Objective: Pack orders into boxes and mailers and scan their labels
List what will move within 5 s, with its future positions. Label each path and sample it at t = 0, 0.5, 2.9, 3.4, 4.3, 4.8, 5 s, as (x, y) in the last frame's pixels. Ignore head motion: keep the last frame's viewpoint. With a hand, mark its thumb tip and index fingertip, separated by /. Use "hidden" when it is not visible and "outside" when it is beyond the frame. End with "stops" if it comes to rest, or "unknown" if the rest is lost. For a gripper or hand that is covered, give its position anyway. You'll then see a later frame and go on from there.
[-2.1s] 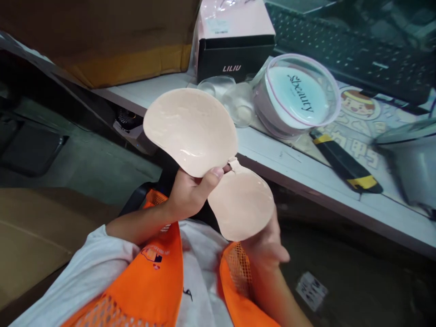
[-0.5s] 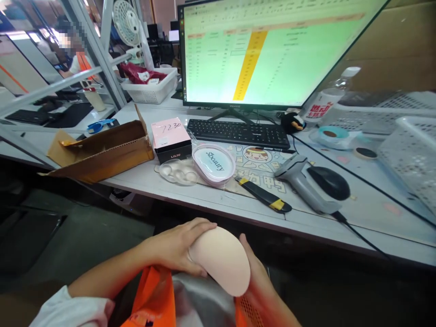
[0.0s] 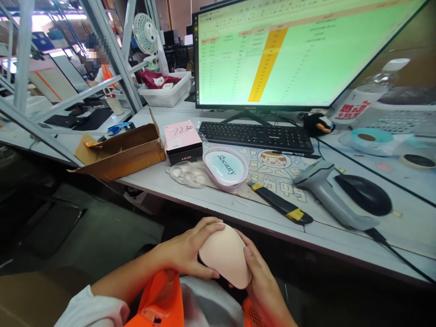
beige adhesive bra cups: (225, 255) (231, 251) (217, 191) (225, 202) hidden hidden hidden
pink-trimmed beauty zip pouch: (225, 169) (225, 169) (218, 222) (228, 234) (201, 277) (211, 255) (208, 240)
left hand: (218, 289)/(226, 227) (217, 261)/(231, 228) (195, 228)/(205, 207) (197, 244)/(203, 218) (194, 302)/(205, 263) (204, 277)/(213, 253) (193, 256)/(204, 235)
right hand: (243, 245)/(233, 231) (235, 252)/(238, 228) unknown

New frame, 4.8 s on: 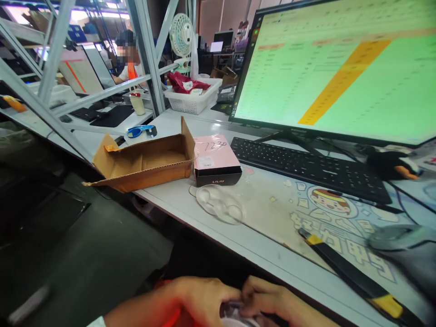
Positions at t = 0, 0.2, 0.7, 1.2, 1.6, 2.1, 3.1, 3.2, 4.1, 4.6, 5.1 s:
beige adhesive bra cups: hidden hidden (259, 215) (256, 268) (281, 297) (283, 305) (283, 302) (284, 299) hidden hidden hidden
pink-trimmed beauty zip pouch: (236, 317) (237, 300) (229, 230) (230, 253) (239, 279) (259, 321) (246, 277) (245, 274) outside outside (320, 260)
left hand: outside/(240, 316) outside/(234, 293) (206, 240)/(220, 234) (219, 281)/(238, 269) (234, 325)/(248, 287) outside/(244, 299) (238, 315)/(254, 299) (241, 321)/(254, 294) unknown

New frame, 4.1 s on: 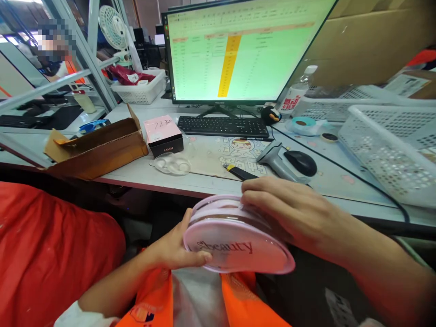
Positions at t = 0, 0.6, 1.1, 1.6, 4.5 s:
pink-trimmed beauty zip pouch: (236, 238) (223, 218) (232, 174) stops
black computer mouse: (300, 163) (300, 163) (308, 157) (302, 161) (305, 161)
right hand: (254, 209)/(241, 212) (280, 149)/(277, 142) (302, 157)/(306, 150) (296, 162)/(297, 153) (300, 159)/(299, 152)

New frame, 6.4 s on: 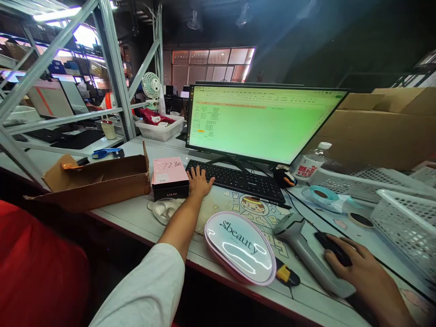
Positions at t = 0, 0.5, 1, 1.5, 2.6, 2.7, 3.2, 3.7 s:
left hand: (213, 177)/(204, 172) (214, 178)/(208, 174) (214, 178)/(208, 173) (214, 178)/(208, 173) (213, 178)/(207, 173) (213, 178)/(207, 173) (214, 178)/(207, 173) (219, 172)/(219, 172)

